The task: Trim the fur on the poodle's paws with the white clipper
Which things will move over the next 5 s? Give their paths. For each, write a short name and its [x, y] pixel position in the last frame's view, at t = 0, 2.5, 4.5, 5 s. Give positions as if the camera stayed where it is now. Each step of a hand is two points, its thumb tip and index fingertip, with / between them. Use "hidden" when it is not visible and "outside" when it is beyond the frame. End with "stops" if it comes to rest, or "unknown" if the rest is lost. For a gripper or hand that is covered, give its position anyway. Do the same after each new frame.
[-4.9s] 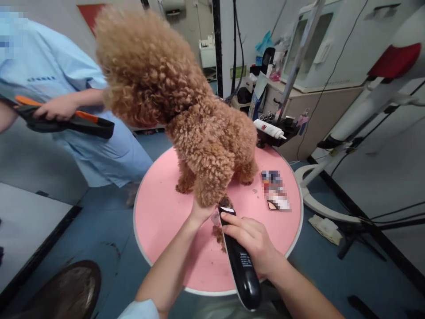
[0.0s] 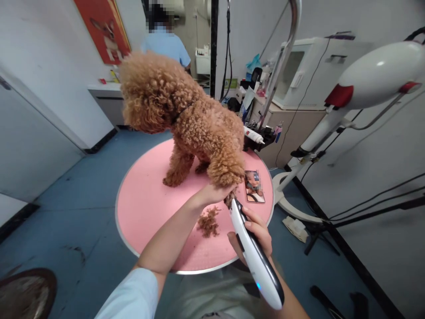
white and black electric clipper: [256, 253] [246, 249] [247, 238] [245, 245]
left hand: [239, 181]/[238, 184] [235, 171]/[231, 179] [235, 175]/[231, 187] [235, 175]/[232, 187]
right hand: [234, 233]/[246, 226] [229, 249]/[246, 225] [230, 218]/[237, 211] [231, 226]/[240, 225]

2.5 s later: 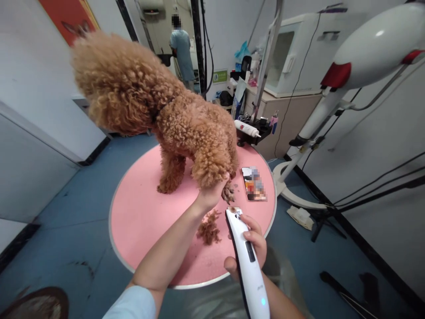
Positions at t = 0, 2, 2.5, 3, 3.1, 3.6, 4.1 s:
white and black electric clipper: [248, 264] [249, 249] [247, 256] [248, 248] [254, 240] [253, 248] [247, 242]
left hand: [229, 172]/[227, 181] [230, 177]/[227, 191] [230, 176]/[229, 190] [232, 178]/[228, 190] [232, 179]/[227, 191] [236, 178]/[232, 191] [234, 179]/[230, 185]
right hand: [229, 266]/[246, 235] [229, 226]/[235, 220] [232, 233]/[240, 234] [228, 228]/[237, 223] [232, 220]/[237, 210] [234, 227]/[251, 222] [228, 221]/[242, 218]

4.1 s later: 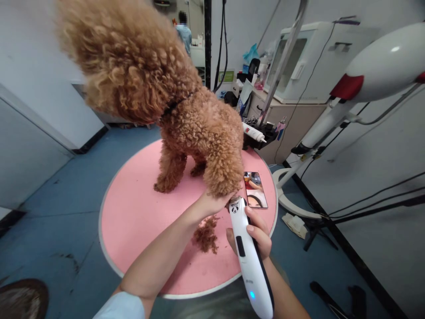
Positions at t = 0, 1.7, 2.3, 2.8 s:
white and black electric clipper: [250, 257] [271, 260] [279, 226] [268, 242]
right hand: [230, 230]/[248, 230] [246, 245]/[262, 230] [265, 216]/[263, 205] [245, 233]/[258, 217]

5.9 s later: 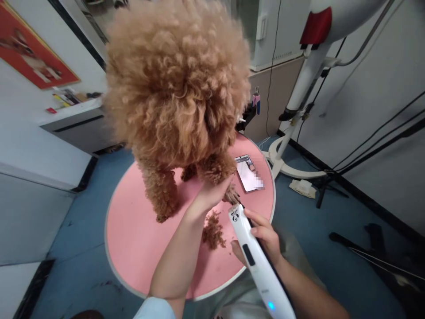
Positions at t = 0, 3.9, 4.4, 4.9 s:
white and black electric clipper: [258, 264] [264, 271] [250, 256] [254, 262]
left hand: [233, 171]/[228, 186] [228, 175]/[225, 176] [229, 174]/[225, 174] [229, 174]/[226, 169]
right hand: [235, 241]/[250, 231] [243, 280]/[260, 235] [241, 237]/[237, 240] [239, 234]/[239, 241]

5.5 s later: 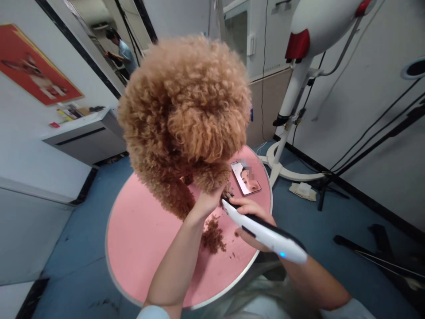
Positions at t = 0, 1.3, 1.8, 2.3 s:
white and black electric clipper: [264, 232] [250, 257] [243, 255] [252, 261]
right hand: [238, 227]/[239, 213] [228, 240]/[231, 232] [232, 233]/[231, 239] [231, 245]/[230, 237]

